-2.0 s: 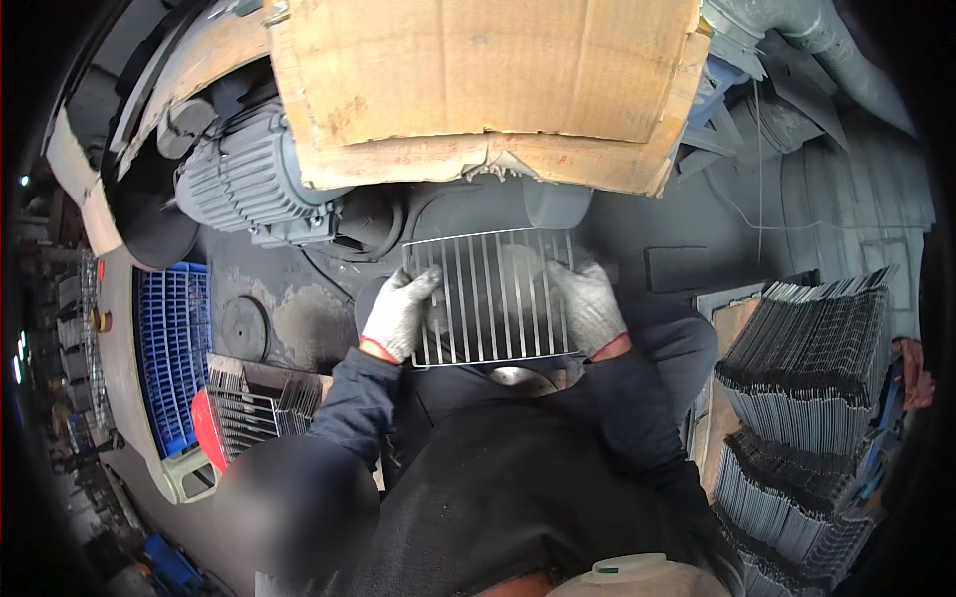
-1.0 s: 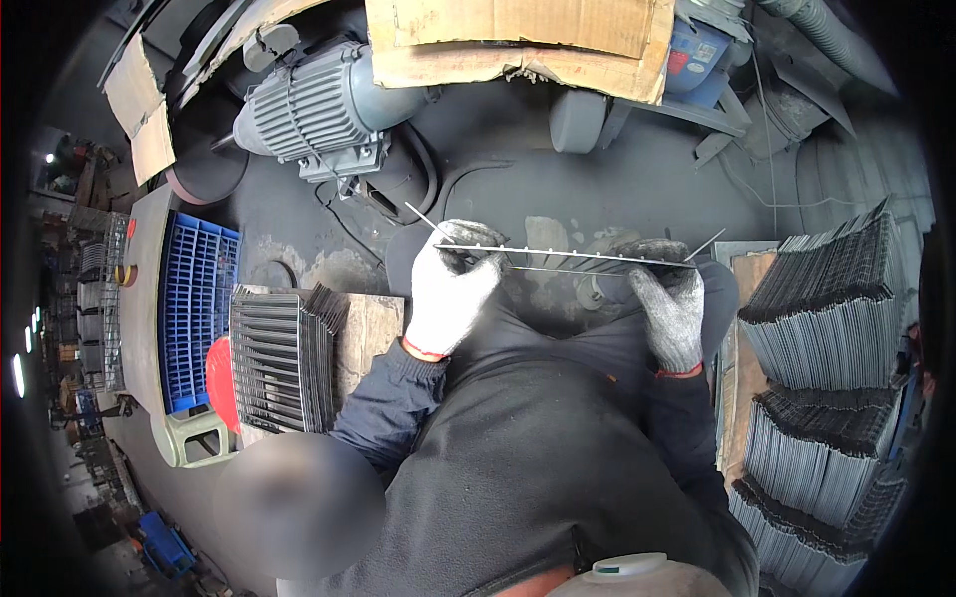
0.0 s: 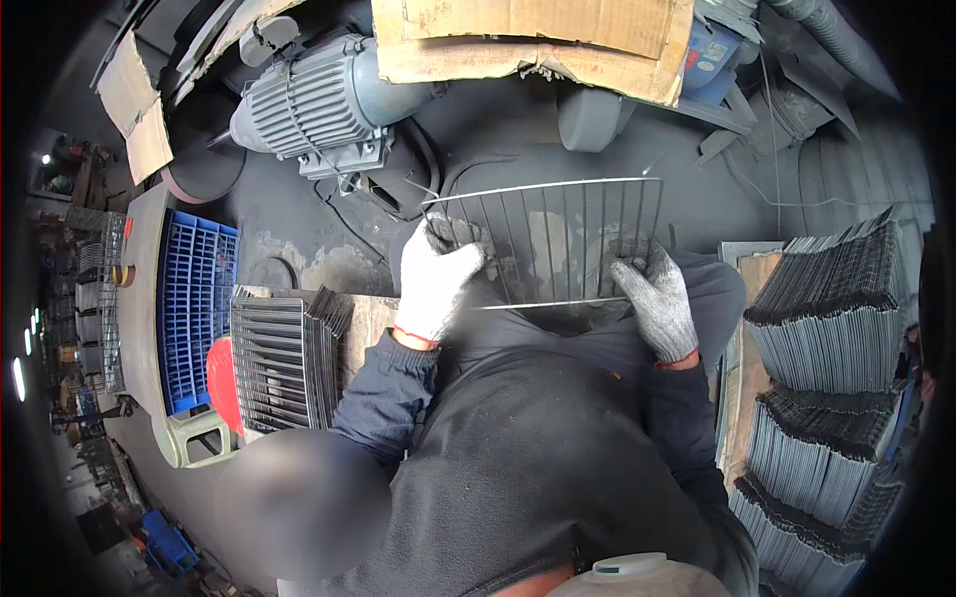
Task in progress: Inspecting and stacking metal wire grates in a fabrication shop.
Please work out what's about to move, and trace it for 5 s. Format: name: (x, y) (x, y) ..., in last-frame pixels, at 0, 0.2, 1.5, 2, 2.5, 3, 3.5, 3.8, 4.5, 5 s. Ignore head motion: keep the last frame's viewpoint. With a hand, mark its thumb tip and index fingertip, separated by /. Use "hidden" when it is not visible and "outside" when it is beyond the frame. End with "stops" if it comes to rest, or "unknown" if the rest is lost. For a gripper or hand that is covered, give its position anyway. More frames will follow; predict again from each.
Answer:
metal wire grate: (547, 243) (549, 251) (550, 237) (593, 254) (582, 247) (625, 246) (587, 276) (552, 242) (559, 212) (616, 209)
left hand: (481, 248)/(473, 233) (481, 244)/(481, 233) (476, 249)/(492, 245) (519, 260)/(531, 267) (488, 247)/(501, 255) (554, 307)/(543, 208) (559, 241)/(530, 132) (480, 213)/(447, 188) (507, 205)/(495, 193) (579, 185)/(563, 188)
right hand: (617, 264)/(616, 242) (623, 261)/(621, 241) (699, 250)/(664, 222) (632, 253)/(674, 213) (632, 244)/(661, 216) (649, 210)/(687, 160) (555, 220)/(532, 176) (621, 215)/(589, 222) (617, 206)/(617, 195) (667, 203)/(664, 203)

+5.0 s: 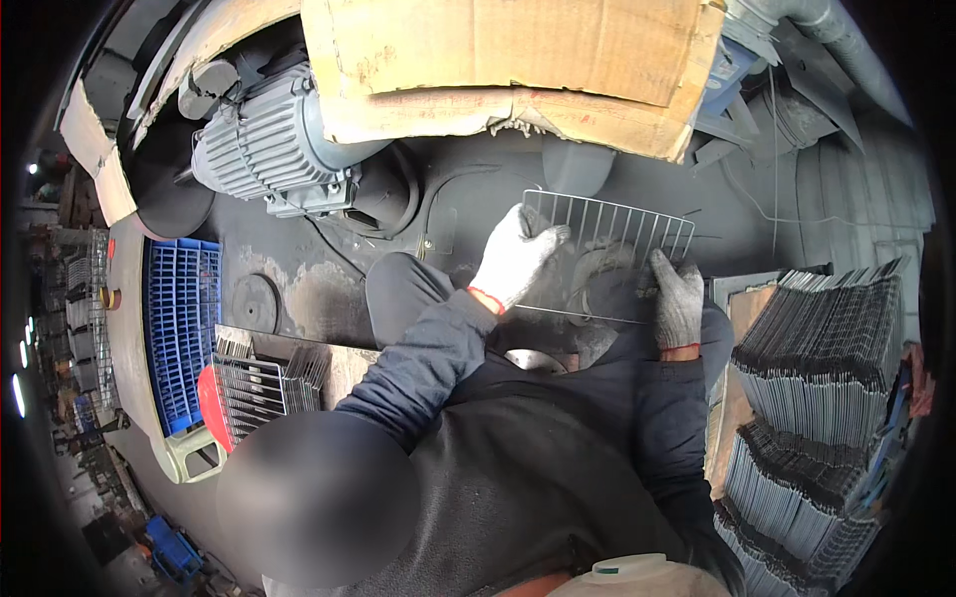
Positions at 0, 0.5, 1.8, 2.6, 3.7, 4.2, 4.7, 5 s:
metal wire grate: (602, 257) (612, 260) (560, 293) (797, 345) (880, 337) hidden hidden hidden
metal wire grate: hidden hidden hidden hidden hidden (270, 409) (265, 421) (442, 367)
left hand: (563, 232)/(545, 233) (571, 237)/(556, 235) (485, 288)/(474, 268) (481, 333)/(463, 280) (465, 353)/(459, 321) (228, 413)/(224, 406) (201, 433)/(197, 419) (375, 391)/(382, 361)
right hand: (659, 249)/(656, 248) (668, 253)/(664, 256) (627, 304)/(641, 285) (816, 403)/(840, 405) (878, 379)/(890, 371) unknown

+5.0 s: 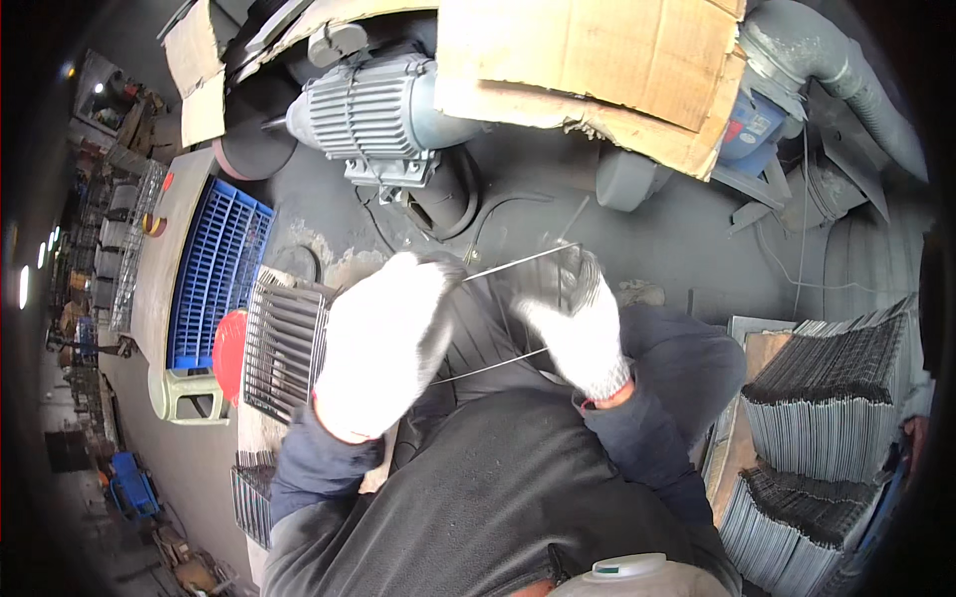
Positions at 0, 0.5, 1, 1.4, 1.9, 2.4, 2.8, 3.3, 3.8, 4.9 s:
metal wire grate: (485, 321) (638, 287) (645, 288) (615, 280) (616, 282) (596, 277) (574, 268) (622, 282) (556, 279) (602, 273)
left hand: (429, 308)/(449, 273) (599, 244)/(592, 242) (607, 248)/(594, 243) (578, 235)/(572, 238) (581, 238)/(571, 242) (565, 233)/(563, 242) (536, 225)/(537, 237) (592, 239)/(595, 257) (532, 266)/(530, 238) (565, 250)/(561, 244)
right hand: (520, 304)/(552, 243) (690, 274)/(688, 274) (700, 271)/(698, 265) (666, 263)/(667, 256) (669, 269)/(667, 261) (657, 274)/(655, 266) (635, 259)/(631, 251) (689, 272)/(685, 264) (592, 285)/(601, 238) (658, 275)/(656, 267)

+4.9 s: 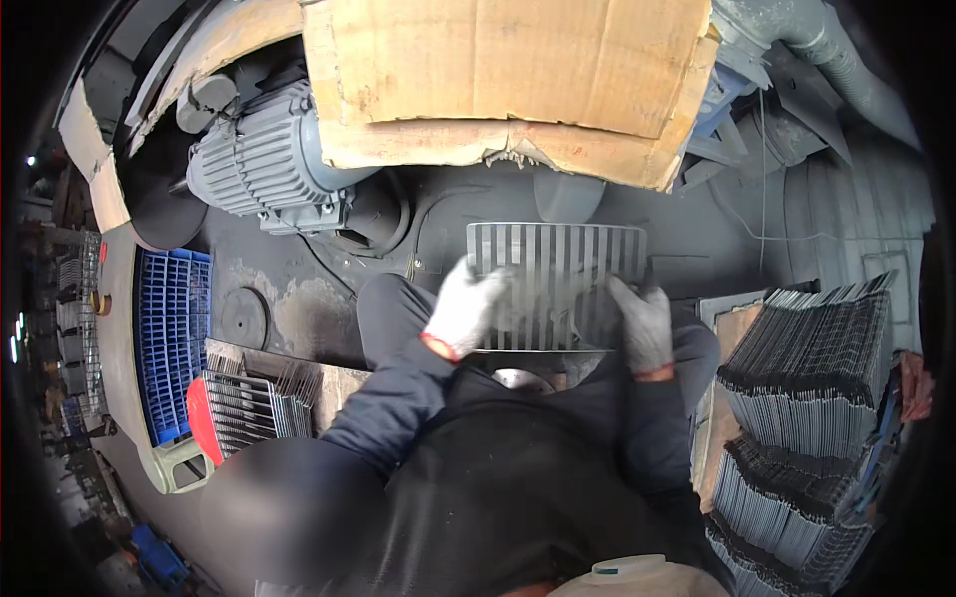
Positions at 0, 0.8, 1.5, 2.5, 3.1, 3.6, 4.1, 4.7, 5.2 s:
metal wire grate: (554, 287) (580, 286) (643, 317) (888, 362) (886, 361) (886, 355) hidden hidden hidden
left hand: (509, 274)/(504, 264) (533, 259)/(537, 257) (597, 287)/(598, 280) (510, 308)/(504, 311) (511, 311)/(504, 313) (510, 312)/(505, 312) (510, 313)/(505, 312) (509, 312)/(502, 312) (502, 303)/(496, 304)
right hand: (615, 282)/(612, 272) (648, 290)/(640, 281) (706, 333)/(702, 319) (881, 410)/(890, 386) (877, 414)/(889, 389) (861, 406)/(881, 393) (863, 394)/(875, 386) (842, 410)/(872, 388) (838, 409)/(873, 381)

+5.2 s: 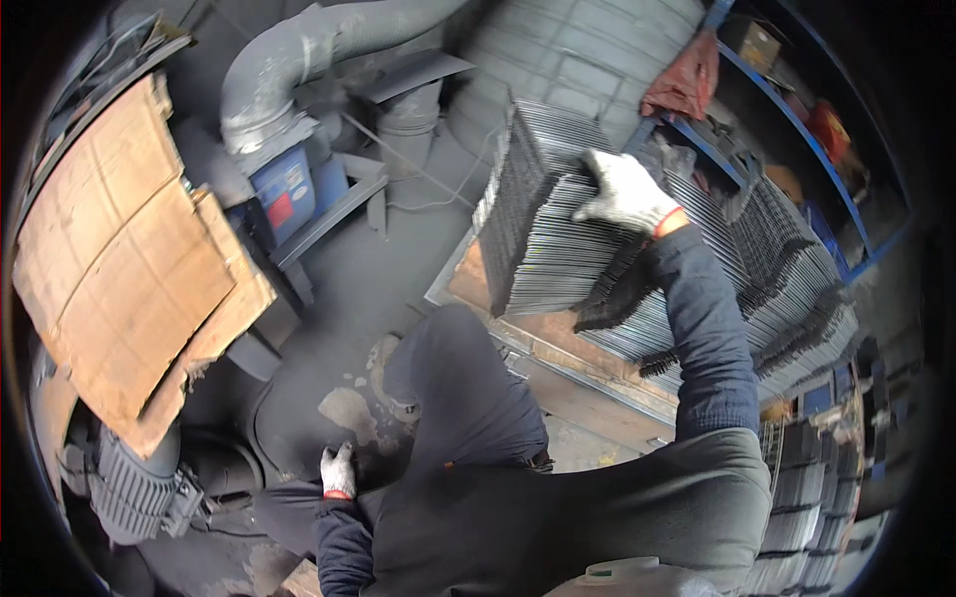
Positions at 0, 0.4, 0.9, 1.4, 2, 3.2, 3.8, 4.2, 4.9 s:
bundle of metal wire grates: (565, 145) (574, 150) (574, 147) (570, 140) (564, 141) (714, 175) (712, 201) stops
right hand: (578, 212)/(580, 159) (590, 202)/(588, 159) (583, 191)/(577, 157) (584, 176)/(581, 149) (582, 181)/(575, 151) (730, 225)/(736, 197) (722, 249)/(728, 218) (729, 249)/(729, 207) (727, 264)/(729, 222)

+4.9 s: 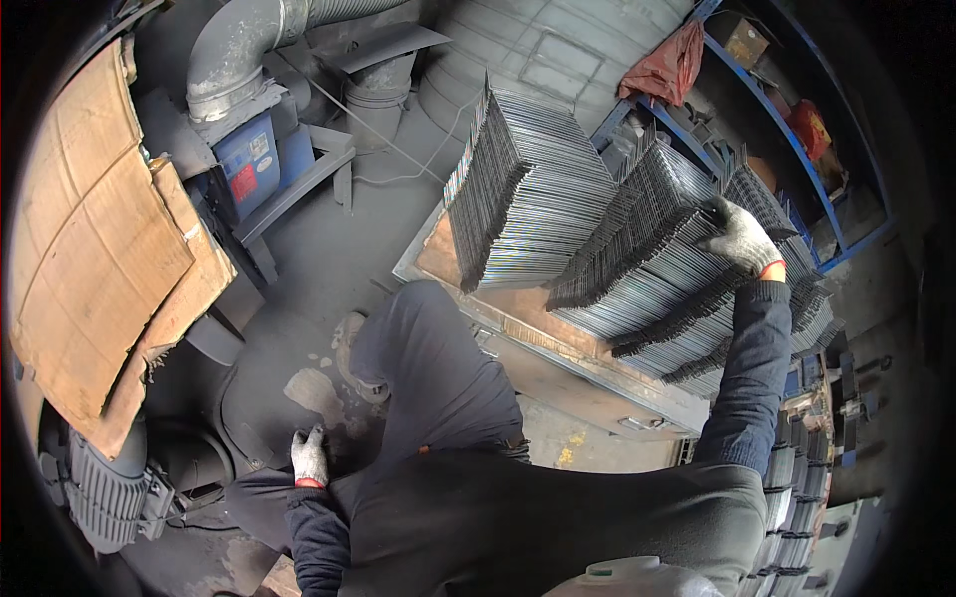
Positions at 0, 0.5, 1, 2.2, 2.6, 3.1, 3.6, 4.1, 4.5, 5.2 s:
metal wire grate: hidden hidden hidden hidden hidden hidden outside outside outside (320, 356)
left hand: (317, 423)/(318, 426) (317, 428)/(316, 433) (315, 429)/(314, 434) (316, 428)/(315, 435) (319, 425)/(317, 429) (308, 468)/(300, 469) outside outside outside (272, 397)/(275, 401)
right hand: (705, 246)/(708, 205) (704, 216)/(715, 203) (700, 213)/(706, 204) (700, 201)/(707, 198) (714, 204)/(717, 201) (491, 289)/(490, 263) (334, 443)/(312, 439) (311, 456)/(292, 453) (269, 534)/(218, 481) (323, 315)/(325, 316)

